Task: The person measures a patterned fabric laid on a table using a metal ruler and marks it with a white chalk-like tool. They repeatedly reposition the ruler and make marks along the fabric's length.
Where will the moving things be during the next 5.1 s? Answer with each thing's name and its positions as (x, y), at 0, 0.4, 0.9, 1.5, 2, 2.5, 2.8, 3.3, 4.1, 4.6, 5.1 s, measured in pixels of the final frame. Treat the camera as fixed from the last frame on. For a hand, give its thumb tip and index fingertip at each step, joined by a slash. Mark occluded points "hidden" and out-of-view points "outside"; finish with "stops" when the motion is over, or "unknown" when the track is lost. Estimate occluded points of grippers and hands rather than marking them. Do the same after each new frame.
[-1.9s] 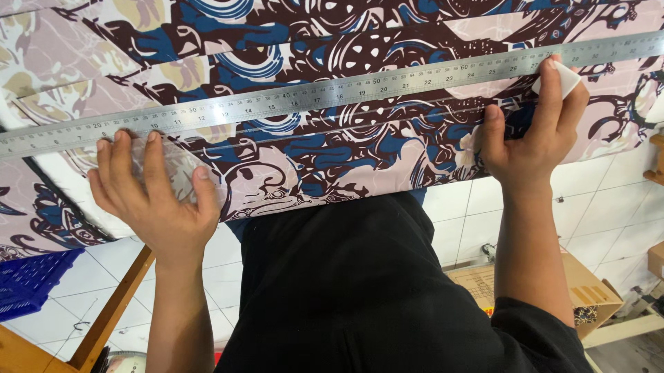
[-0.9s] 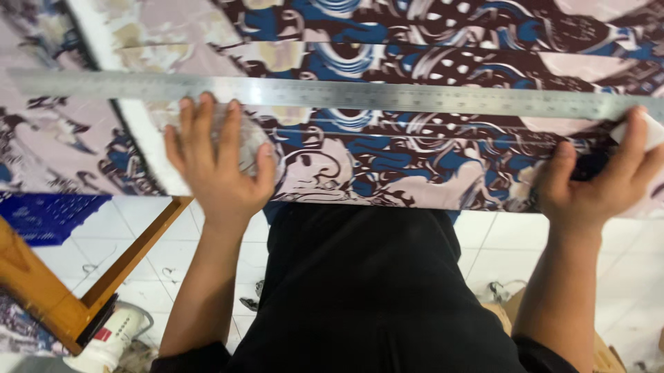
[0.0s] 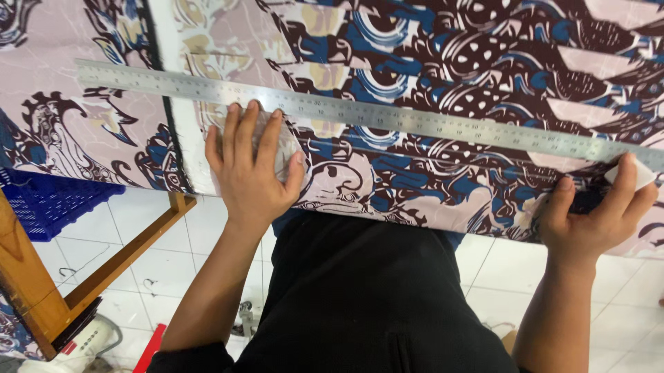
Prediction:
long metal ruler: (441, 125) (434, 124) (423, 123) (425, 124) (420, 127) (411, 134) (410, 136) (450, 140) (437, 136) (460, 142) (472, 144)
white tailor's chalk: (634, 174) (637, 170) (641, 170) (643, 166) (634, 168) (641, 178) (624, 178) (638, 186) (639, 193) (637, 189) (607, 190)
left hand: (296, 152)/(277, 114) (291, 153)/(271, 116) (288, 151)/(270, 116) (287, 151)/(269, 118) (288, 151)/(270, 117) (290, 153)/(277, 126) (288, 156)/(278, 134) (288, 157)/(277, 131) (289, 156)/(276, 122) stops
right hand: (564, 185)/(627, 162) (569, 180)/(631, 158) (572, 176)/(635, 152) (572, 173)/(638, 149) (565, 174)/(629, 152) (576, 180)/(638, 159) (578, 177)/(639, 162) (586, 183)/(647, 171) (566, 191)/(628, 172) (558, 194)/(628, 171) (552, 200)/(619, 175)

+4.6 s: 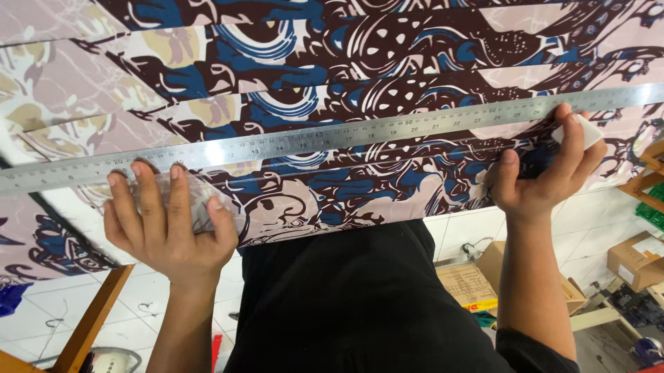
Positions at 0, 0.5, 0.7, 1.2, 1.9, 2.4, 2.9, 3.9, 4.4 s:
long metal ruler: (394, 127) (408, 128) (420, 123) (410, 130) (411, 128) (410, 126) (407, 129) (419, 124) (419, 122)
white tailor's chalk: (582, 133) (553, 139) (552, 141) (562, 139) (578, 137) (580, 134) (577, 135) (570, 135) (568, 134)
right hand: (507, 151)/(570, 115) (502, 159)/(563, 120) (502, 158)/(554, 124) (503, 155)/(547, 126) (507, 152)/(568, 120) stops

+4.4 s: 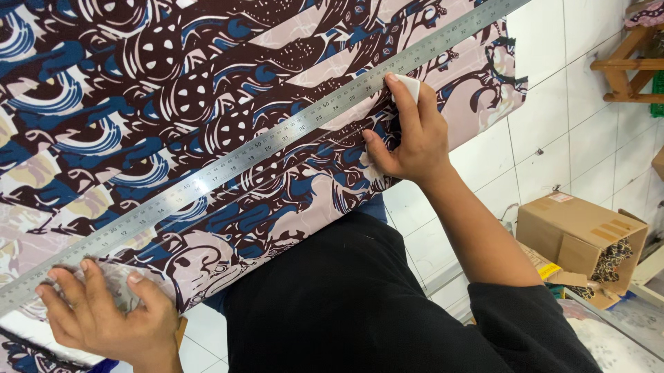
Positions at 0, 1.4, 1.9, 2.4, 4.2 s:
white tailor's chalk: (409, 88) (409, 87) (410, 87) (407, 88) (395, 89)
left hand: (133, 278)/(88, 259) (121, 273)/(81, 259) (118, 278)/(76, 265) (119, 276)/(77, 268) (131, 282)/(86, 268)

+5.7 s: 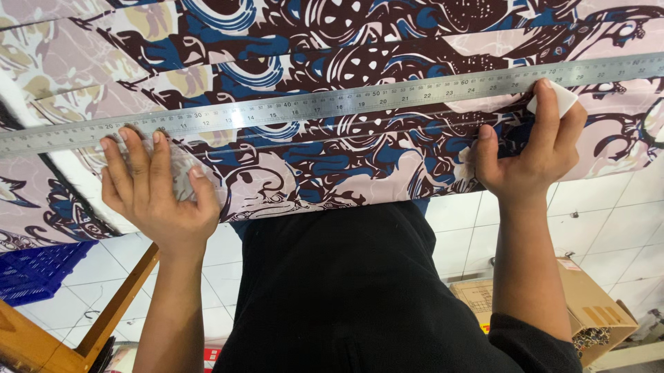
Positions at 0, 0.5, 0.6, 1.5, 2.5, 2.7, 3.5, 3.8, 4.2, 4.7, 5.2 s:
long metal ruler: (382, 97) (384, 94) (384, 94) (383, 92) (385, 94) (384, 95) (378, 99) (380, 99) (359, 97) (390, 94) (389, 90)
white tailor's chalk: (557, 99) (559, 97) (559, 96) (559, 94) (559, 101) (558, 101) (555, 98) (558, 95) (560, 94) (570, 95) (574, 90)
right hand: (483, 126)/(544, 84) (485, 124)/(542, 83) (486, 125)/(544, 84) (486, 120)/(546, 76) (486, 126)/(543, 82) (487, 125)/(546, 87) (488, 131)/(538, 94) (489, 132)/(542, 93) (492, 125)/(544, 87) (498, 120)/(555, 84) (499, 116)/(559, 79)

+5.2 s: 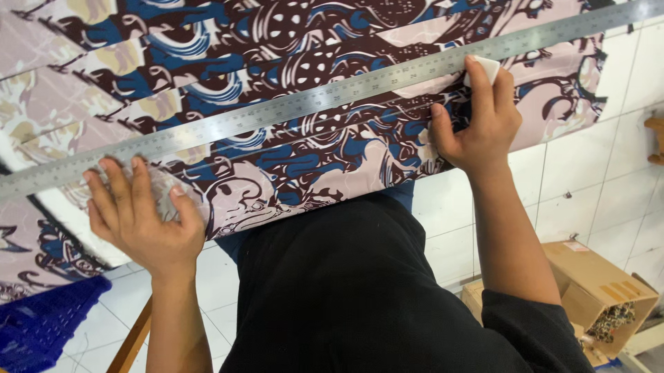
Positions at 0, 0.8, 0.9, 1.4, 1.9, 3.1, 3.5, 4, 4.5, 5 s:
long metal ruler: (334, 94) (346, 98) (345, 97) (340, 97) (334, 96) (230, 119) (240, 119) (253, 122) (231, 141) (230, 122)
white tailor's chalk: (486, 69) (487, 71) (484, 71) (436, 82) (351, 77) outside (123, 108) (210, 123) (38, 168) (104, 112)
left hand: (172, 188)/(136, 158) (273, 177)/(245, 145) (301, 168)/(274, 134) (312, 162)/(283, 122) (311, 159)/(282, 120) (290, 181)/(246, 142) (291, 177)/(235, 135) (286, 177)/(231, 134) (279, 190)/(235, 146) (280, 180)/(223, 138)
right hand: (435, 103)/(471, 62) (439, 105)/(474, 59) (440, 105)/(474, 58) (425, 91)/(414, 81) (362, 77)/(360, 75) (7, 182)/outside (130, 110)/(116, 102) (217, 123)/(204, 114) (47, 170)/(29, 163) (113, 117)/(97, 102)

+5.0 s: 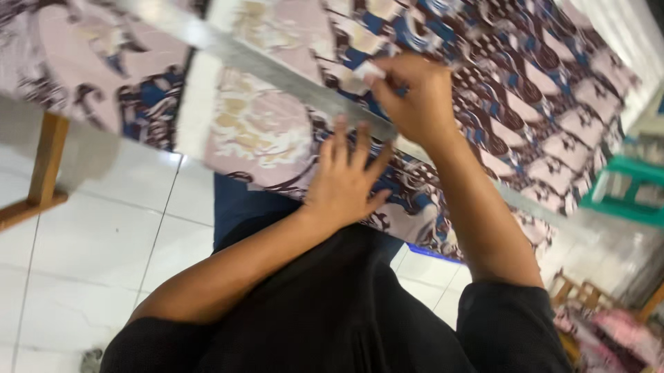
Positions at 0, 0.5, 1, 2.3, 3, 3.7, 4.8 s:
long metal ruler: (405, 139) (440, 155) (442, 169) (453, 170) (453, 169) (459, 170) (442, 169)
white tailor's chalk: (368, 72) (439, 132) hidden (495, 219) (494, 216) (517, 204) (498, 222)
left hand: (389, 194)/(391, 143) (402, 192)/(415, 143) (394, 186)/(410, 143) (368, 168)/(369, 136) (373, 167)/(376, 133) (377, 167)/(378, 135) (360, 170)/(362, 136)
right hand: (370, 78)/(372, 64) (440, 145)/(444, 133) (519, 214)/(524, 209) (496, 219)/(498, 220) (495, 217)/(496, 218) (516, 203)/(523, 204) (498, 223)/(502, 222)

